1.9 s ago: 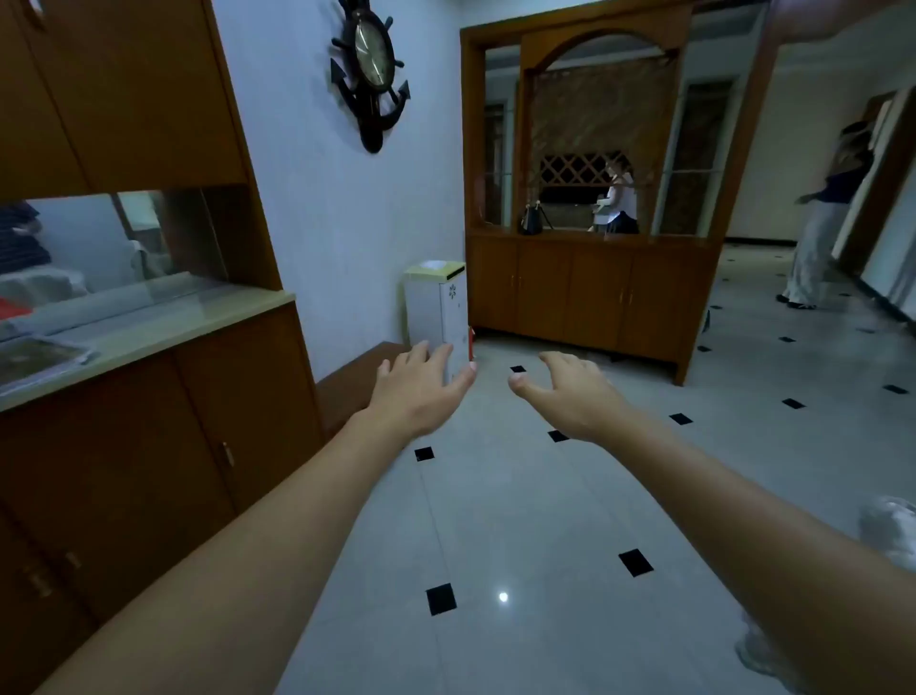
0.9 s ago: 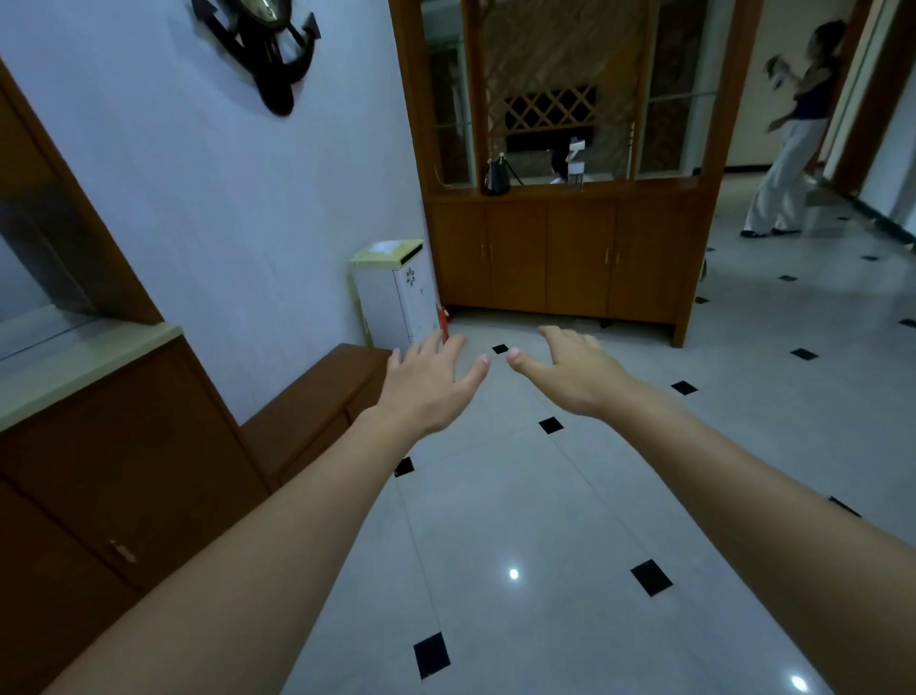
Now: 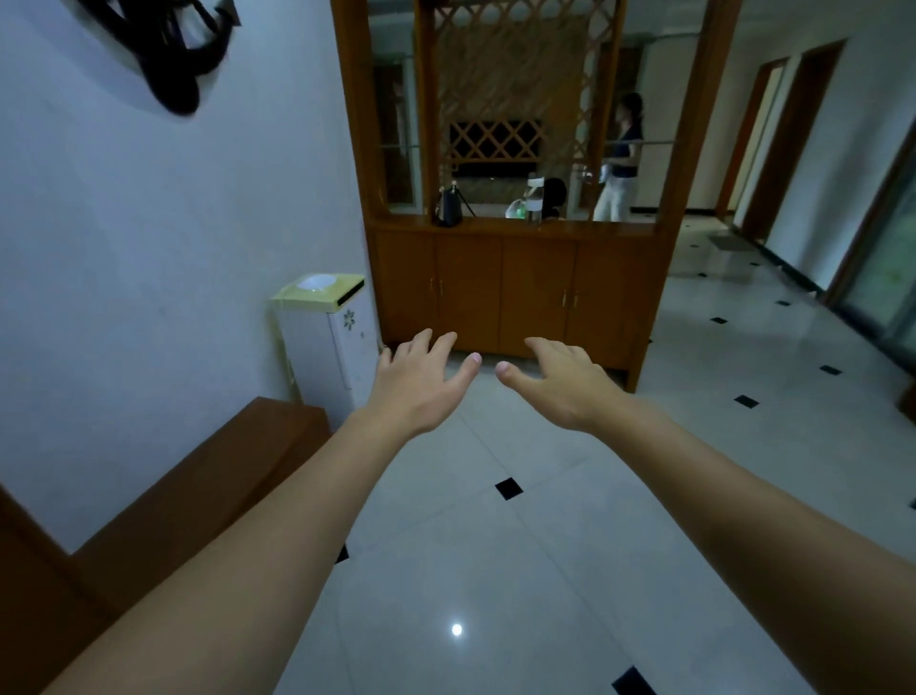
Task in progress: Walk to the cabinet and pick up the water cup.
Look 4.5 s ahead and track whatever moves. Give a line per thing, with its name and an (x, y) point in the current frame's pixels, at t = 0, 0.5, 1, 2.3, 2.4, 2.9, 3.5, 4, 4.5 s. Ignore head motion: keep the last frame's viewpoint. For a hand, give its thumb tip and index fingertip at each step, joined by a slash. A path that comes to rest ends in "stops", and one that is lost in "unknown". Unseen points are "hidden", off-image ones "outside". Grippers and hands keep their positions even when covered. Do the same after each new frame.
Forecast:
left hand: (475, 355)/(452, 329) (546, 299)/(528, 284) (511, 254)/(493, 248) (518, 215)/(509, 212) (517, 211)/(509, 208) (518, 198)/(513, 196) (527, 193)/(522, 192) stops
right hand: (496, 365)/(526, 333) (559, 292)/(579, 281) (522, 248)/(535, 241) (526, 211)/(535, 208) (527, 208)/(536, 205) (523, 198)/(534, 197) (531, 192)/(539, 193) stops

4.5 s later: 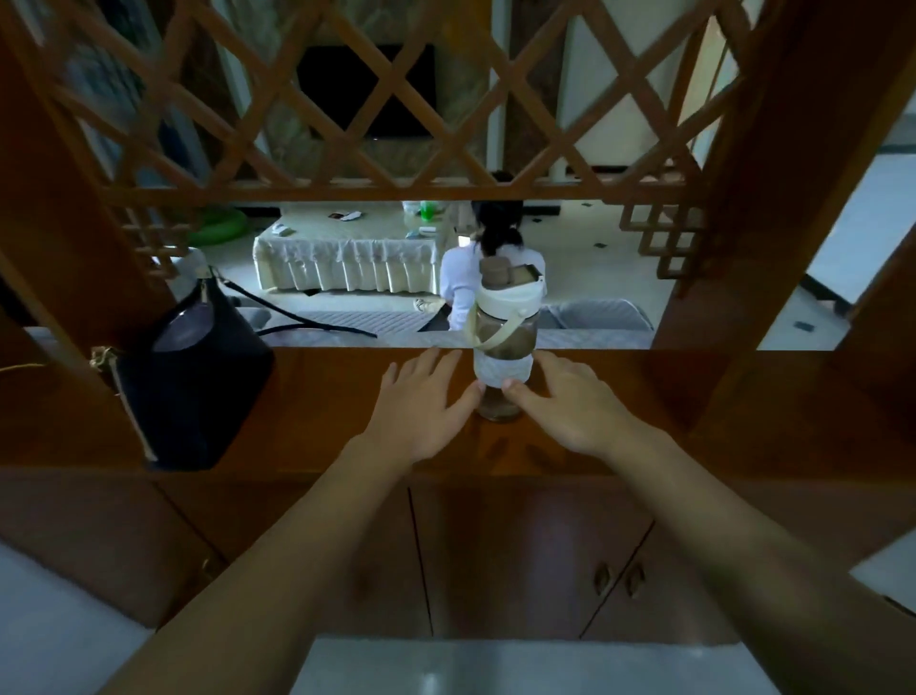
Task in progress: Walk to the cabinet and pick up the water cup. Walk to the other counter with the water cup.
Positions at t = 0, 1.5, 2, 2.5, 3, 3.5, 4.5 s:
translucent water bottle with white lid and strap: (504, 345) (503, 341) (503, 336) (503, 338) (522, 307) (466, 377) hidden
left hand: (479, 378)/(459, 346) (503, 363)/(477, 343) (521, 360)/(495, 334) (512, 360)/(501, 338) (531, 327)/(519, 321) (440, 392)/(440, 383) unknown
right hand: (502, 373)/(521, 350) (518, 345)/(533, 330) (503, 344)/(509, 334) (500, 333)/(498, 325) (542, 303)/(523, 297) (472, 378)/(472, 377) unknown

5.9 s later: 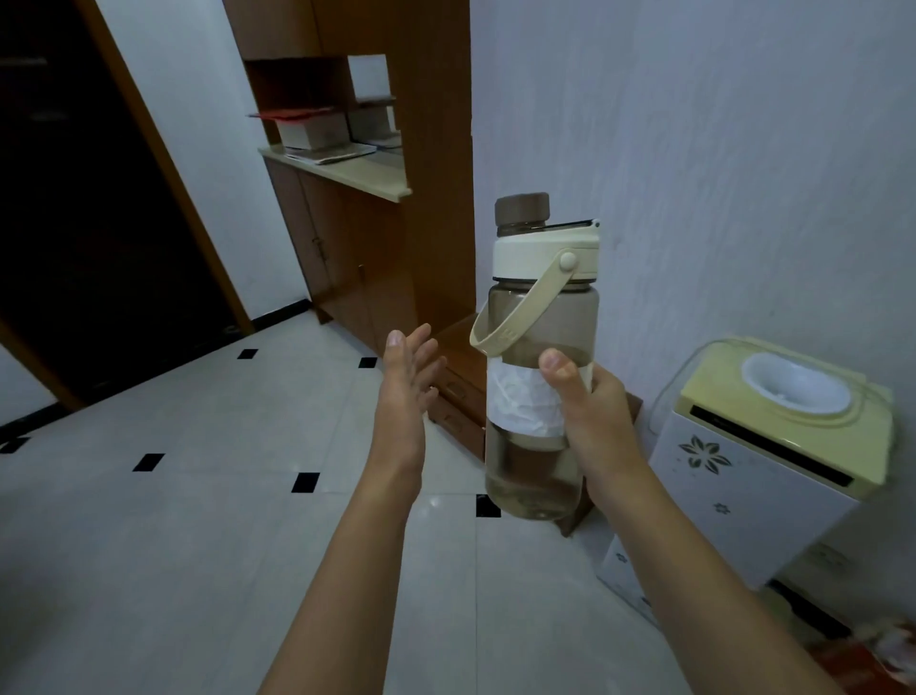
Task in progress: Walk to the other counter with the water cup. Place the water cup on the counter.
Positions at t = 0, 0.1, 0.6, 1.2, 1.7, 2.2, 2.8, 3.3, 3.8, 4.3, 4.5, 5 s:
translucent water bottle with white lid and strap: (540, 364) (506, 354) (435, 314) (430, 228) (361, 190) (338, 166) (308, 141) (319, 127) (369, 122) (393, 125) (402, 124) (405, 131)
left hand: (395, 331)/(427, 323) (365, 326)/(398, 323) (329, 294)/(362, 295) (333, 226)/(349, 233) (291, 179)/(309, 186) (290, 156)/(305, 167) (263, 141)/(274, 148) (279, 119)/(298, 128) (325, 118)/(343, 127) (361, 126)/(378, 133) (369, 127)/(386, 135) (379, 128)/(395, 134)
right hand: (534, 346)/(535, 360) (504, 338)/(508, 352) (432, 301)/(434, 316) (430, 215)/(425, 234) (358, 179)/(360, 192) (335, 156)/(338, 169) (299, 132)/(307, 145) (316, 124)/(319, 128) (362, 120)/(372, 120) (384, 125)/(405, 122) (390, 123)/(416, 126) (395, 130)/(415, 126)

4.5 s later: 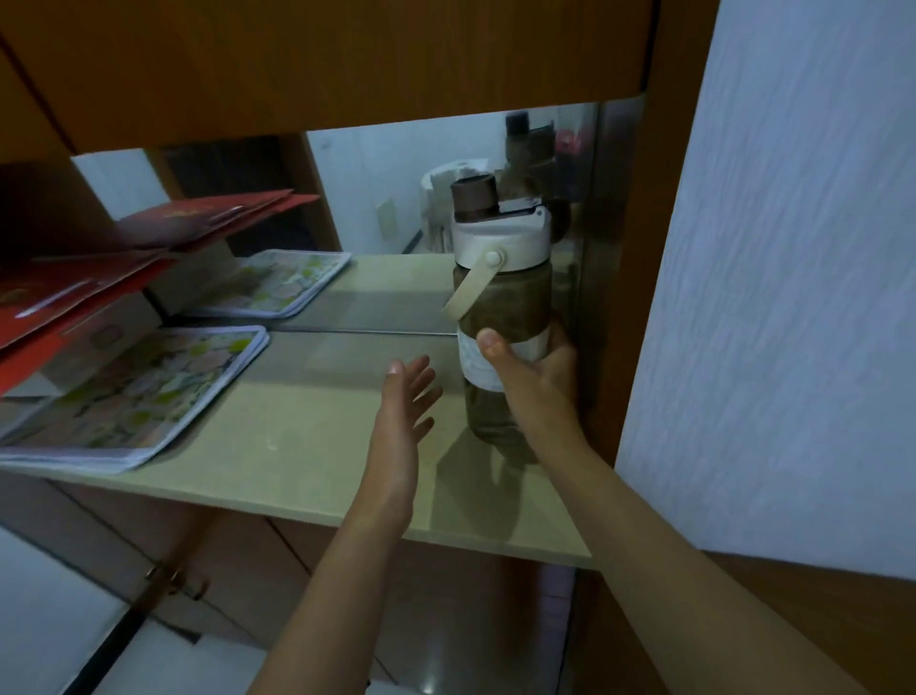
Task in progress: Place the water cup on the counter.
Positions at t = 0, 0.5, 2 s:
translucent water bottle with white lid and strap: (502, 318) (500, 329) (499, 338)
left hand: (394, 363)/(428, 353) (408, 345)/(441, 335) (400, 336)/(437, 330)
right hand: (481, 331)/(534, 308) (475, 337)/(518, 306) (472, 356)/(520, 316)

